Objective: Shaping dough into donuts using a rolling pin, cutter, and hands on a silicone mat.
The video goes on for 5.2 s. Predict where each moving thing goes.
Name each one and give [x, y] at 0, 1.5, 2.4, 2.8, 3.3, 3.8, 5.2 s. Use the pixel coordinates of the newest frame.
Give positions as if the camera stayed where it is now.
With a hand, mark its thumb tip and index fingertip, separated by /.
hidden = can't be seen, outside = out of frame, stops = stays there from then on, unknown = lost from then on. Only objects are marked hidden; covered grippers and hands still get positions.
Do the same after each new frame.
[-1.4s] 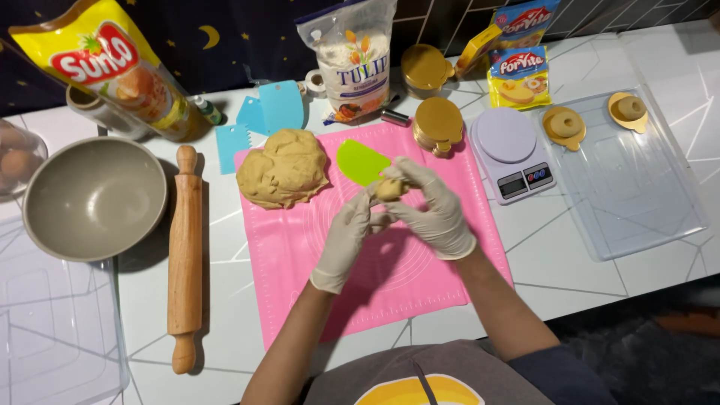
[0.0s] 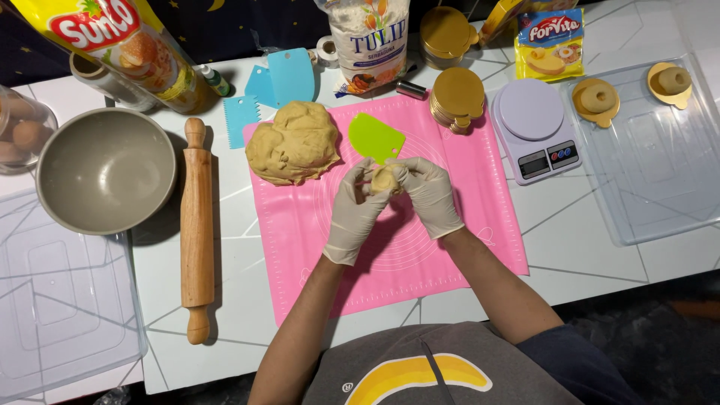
small piece of dough: [385, 181] [385, 184] [370, 177] [379, 183] [347, 178] [388, 197] [379, 206]
left hand: [396, 187]/[372, 164] [381, 179]/[376, 163] [355, 180]/[365, 170] [363, 176]/[369, 163] [363, 162]/[360, 152] [381, 168]/[396, 163] [361, 154]/[377, 183]
right hand: [397, 165]/[394, 161] [398, 173]/[393, 161] [370, 200]/[377, 164] [379, 202]/[385, 171] [407, 185]/[381, 178] [402, 187]/[384, 143] [361, 223]/[362, 193]

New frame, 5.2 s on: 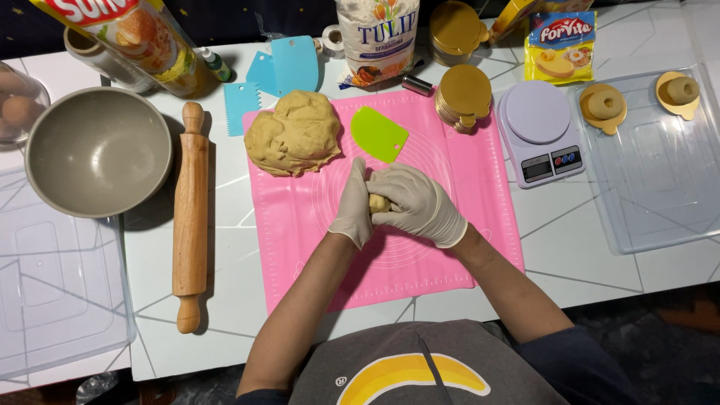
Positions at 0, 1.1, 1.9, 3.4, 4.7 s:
small piece of dough: [379, 202] [395, 195] [392, 219] stops
wooden rolling pin: [191, 216] [194, 215] [270, 219] [375, 186] [380, 210]
left hand: [363, 149]/[378, 179] [218, 217]/[177, 210] [270, 252]/[239, 220] [339, 185]/[325, 149] [338, 214]/[337, 182]
right hand: [359, 219]/[361, 189] [385, 216]/[389, 182] [411, 217]/[413, 180] [408, 193]/[417, 164] [408, 223]/[408, 192]

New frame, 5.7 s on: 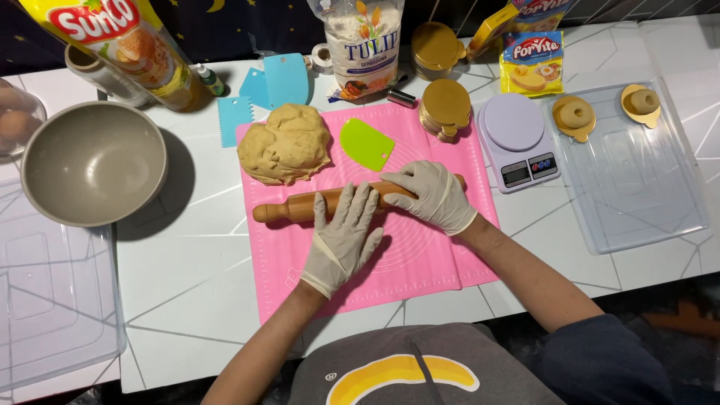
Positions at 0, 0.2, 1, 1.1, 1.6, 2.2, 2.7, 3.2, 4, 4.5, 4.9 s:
wooden rolling pin: [358, 198] [357, 197] [365, 160] [385, 157] [419, 167] [377, 163] [363, 187] [365, 202] [362, 186] [371, 231] [361, 189]
left hand: [381, 231]/[376, 193] [376, 234]/[378, 209] [375, 213]/[367, 206] [365, 211]/[362, 206] [384, 227]/[376, 201] [380, 204]/[374, 200] [363, 223]/[364, 211] [325, 206]/[326, 184] [324, 164]/[307, 127] [341, 252]/[332, 216] [328, 166]/[303, 128]
right hand: [387, 197]/[383, 177] [387, 193]/[383, 175] [400, 206]/[406, 179] [416, 199]/[422, 178] [438, 210]/[445, 190] [407, 207]/[422, 172] [401, 211]/[403, 171] [395, 210]/[385, 185] [399, 158]/[396, 150] [406, 241]/[402, 213] [398, 151]/[393, 131]

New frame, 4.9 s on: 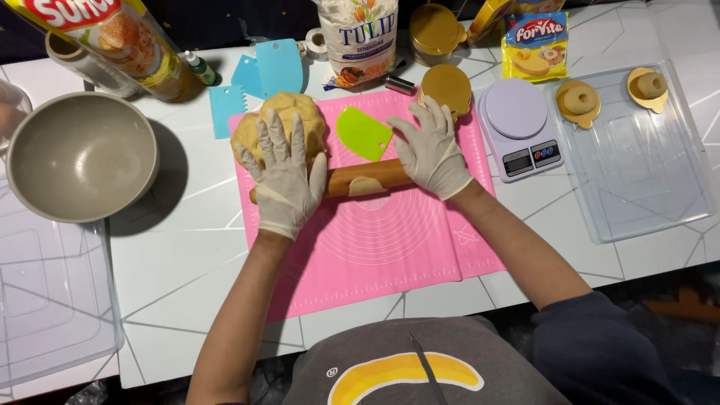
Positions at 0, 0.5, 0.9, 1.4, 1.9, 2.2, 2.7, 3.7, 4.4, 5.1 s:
wooden rolling pin: [358, 180] [365, 208] [362, 201] [355, 173] [355, 173] [356, 178] [348, 163] [362, 191] [361, 200] [359, 200]
left hand: [324, 156]/[296, 117] [330, 223]/[321, 184] [340, 211]/[315, 169] [356, 174]/[336, 129] [370, 184]/[373, 180] [347, 205]/[366, 191] [385, 230]/[372, 194] [344, 208]/[338, 176] [337, 232]/[331, 201] [349, 225]/[329, 190]
right hand: [396, 140]/[391, 119] [404, 200]/[390, 175] [397, 199]/[393, 167] [384, 146]/[397, 153] [381, 146]/[390, 146] [379, 182]/[375, 153] [379, 150]/[368, 137] [403, 202]/[392, 183] [404, 234]/[391, 204] [398, 206]/[391, 181]

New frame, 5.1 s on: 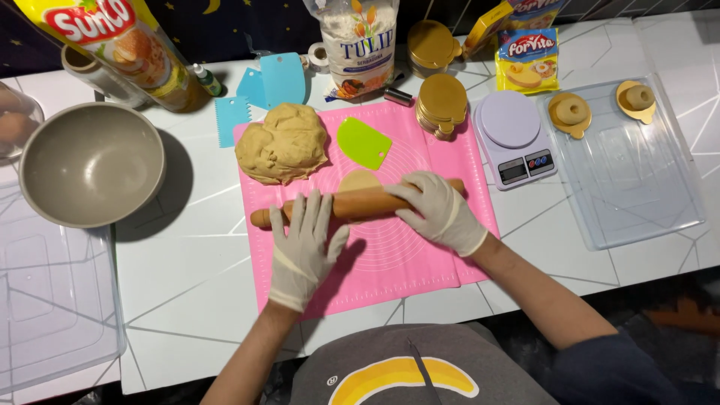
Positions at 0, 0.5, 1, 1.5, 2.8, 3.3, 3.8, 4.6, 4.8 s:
small piece of dough: [360, 182] [360, 182] [360, 182] [359, 195] [354, 125] [365, 132] [365, 147] [354, 126] [361, 118]
wooden rolling pin: [358, 204] [358, 223] [213, 183] [207, 200] [206, 215] stops
left hand: [349, 228]/[329, 194] [357, 242]/[347, 198] [237, 213]/[209, 215] [229, 217]/[198, 224] [354, 160]/[330, 90] [359, 156]/[350, 136] [356, 156]/[358, 136] [361, 146]/[332, 113] [367, 147]/[340, 100]
right hand: [396, 210]/[389, 186] [400, 231]/[386, 203] [377, 181]/[366, 162] [354, 190]/[358, 173] [359, 161]/[355, 115] [382, 149]/[379, 128] [378, 132]/[360, 121] [352, 152]/[361, 107] [367, 138]/[374, 102]

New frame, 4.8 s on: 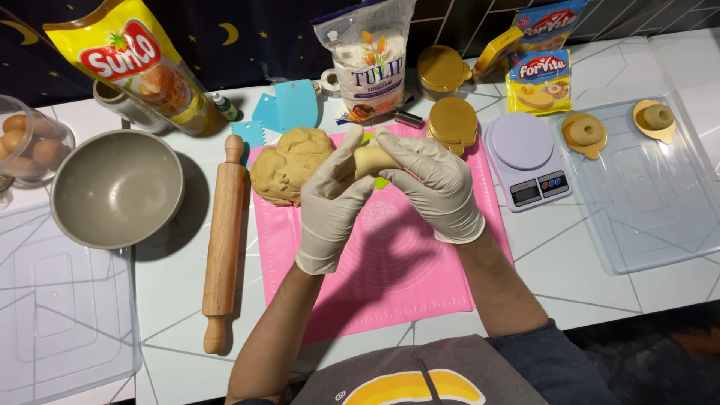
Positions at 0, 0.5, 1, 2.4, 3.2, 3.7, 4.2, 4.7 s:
small piece of dough: [372, 160] [356, 168] [336, 186] [352, 193] [320, 178] [342, 200] [366, 225] [359, 223]
left hand: [379, 178]/[353, 132] [367, 181]/[344, 149] [379, 181]/[330, 133] [343, 162]/[331, 132] [356, 166]/[332, 138] [391, 178]/[390, 137] [330, 165]/[317, 129] [313, 179]/[311, 127]
right hand: [379, 168]/[385, 135] [355, 169]/[363, 141] [365, 189]/[360, 158] [346, 217]/[342, 166] [378, 177]/[365, 153] [423, 155]/[409, 111] [399, 195]/[364, 149] [353, 214]/[355, 157]

